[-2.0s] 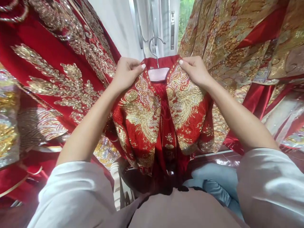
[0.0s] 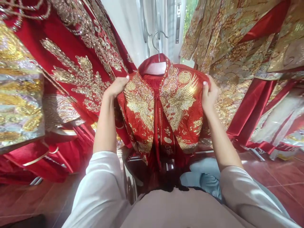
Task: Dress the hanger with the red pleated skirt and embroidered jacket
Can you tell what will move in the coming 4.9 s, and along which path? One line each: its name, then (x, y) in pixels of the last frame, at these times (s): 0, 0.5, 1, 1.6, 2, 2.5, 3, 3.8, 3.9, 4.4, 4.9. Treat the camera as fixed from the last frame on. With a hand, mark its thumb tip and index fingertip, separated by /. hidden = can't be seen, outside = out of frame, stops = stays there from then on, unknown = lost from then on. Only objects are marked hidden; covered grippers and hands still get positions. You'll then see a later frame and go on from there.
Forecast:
red jacket with gold phoenix embroidery: (161, 111) (160, 106) (160, 108) (164, 104) (166, 102) (165, 104) (163, 105) stops
left hand: (130, 78)/(132, 87) (141, 80)/(137, 82) (137, 72)/(132, 83) (152, 132)/(143, 127) (168, 151)/(168, 152) (153, 152)/(153, 154) (147, 156)/(147, 156) (166, 150)/(164, 153) (167, 150)/(165, 149) (168, 148)/(164, 145) (167, 149)/(162, 146)
right hand: (205, 83)/(201, 76) (191, 71)/(195, 80) (195, 73)/(192, 82) (178, 131)/(182, 122) (163, 148)/(162, 143) (180, 147)/(186, 144) (183, 153)/(183, 150) (172, 154)/(173, 149) (172, 152)/(173, 146) (171, 151)/(173, 146) (170, 150)/(172, 145)

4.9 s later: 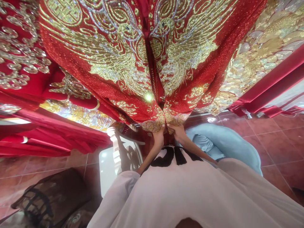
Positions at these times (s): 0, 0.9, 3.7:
red jacket with gold phoenix embroidery: (154, 67) (157, 64) (160, 77)
left hand: (164, 124)/(158, 120) (163, 126)/(159, 122) (165, 123)/(165, 125)
right hand: (167, 125)/(169, 119) (164, 125)/(167, 128) (178, 59)/(169, 73)

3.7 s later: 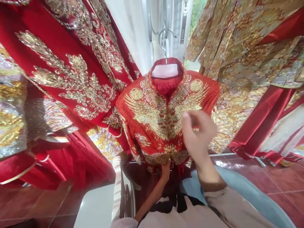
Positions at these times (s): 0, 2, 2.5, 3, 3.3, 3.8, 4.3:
red jacket with gold phoenix embroidery: (167, 117) hidden hidden (134, 198) stops
red pleated skirt: (166, 87) (166, 87) (166, 87) (168, 126) (170, 126) (171, 124) (172, 127)
left hand: (171, 158)/(170, 161) (137, 150)/(133, 158) unknown

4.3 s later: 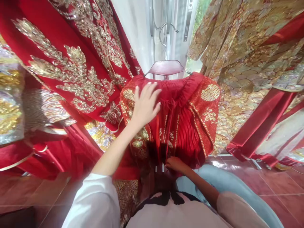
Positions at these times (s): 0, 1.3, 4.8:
left hand: (157, 104)/(159, 91) (152, 124)/(157, 125) (139, 73)/(143, 70)
right hand: (167, 164)/(168, 165) (165, 142)/(167, 147) (209, 77)/(206, 88)

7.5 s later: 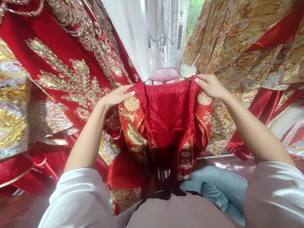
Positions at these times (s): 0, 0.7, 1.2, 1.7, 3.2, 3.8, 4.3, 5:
red pleated skirt: (165, 127) (166, 124) (164, 127) (166, 123) (165, 128) (161, 122) (164, 125) (163, 122)
left hand: (136, 94)/(140, 94) (141, 79)/(138, 93) (126, 92)/(128, 102) (131, 85)/(137, 92) (143, 83)/(140, 87) (145, 69)/(138, 80) (152, 88)/(142, 90) (151, 139)/(152, 140)
right hand: (193, 81)/(197, 84) (189, 74)/(193, 83) (158, 109)/(155, 108) (186, 97)/(188, 94) (193, 72)/(202, 81) (178, 79)/(188, 86) (173, 129)/(173, 130) (164, 153)/(165, 160)

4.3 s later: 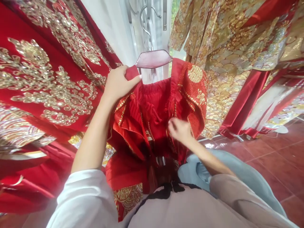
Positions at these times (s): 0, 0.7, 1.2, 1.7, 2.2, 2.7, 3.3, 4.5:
red pleated skirt: (159, 117) (157, 114) (159, 114) (160, 114) (160, 111) (159, 113) (160, 115) (160, 112)
left hand: (142, 76)/(129, 79) (147, 135)/(149, 135) (162, 148)/(164, 153) (160, 147)/(160, 149) (157, 131)/(157, 133) (160, 132)/(159, 133) (163, 134)/(161, 136) (163, 118)/(163, 118)
right hand: (169, 120)/(169, 121) (162, 145)/(164, 151) (159, 142)/(160, 147) (155, 133)/(157, 137) (157, 130)/(161, 136) (156, 111)/(156, 117) (157, 109)/(155, 107) (168, 127)/(165, 128)

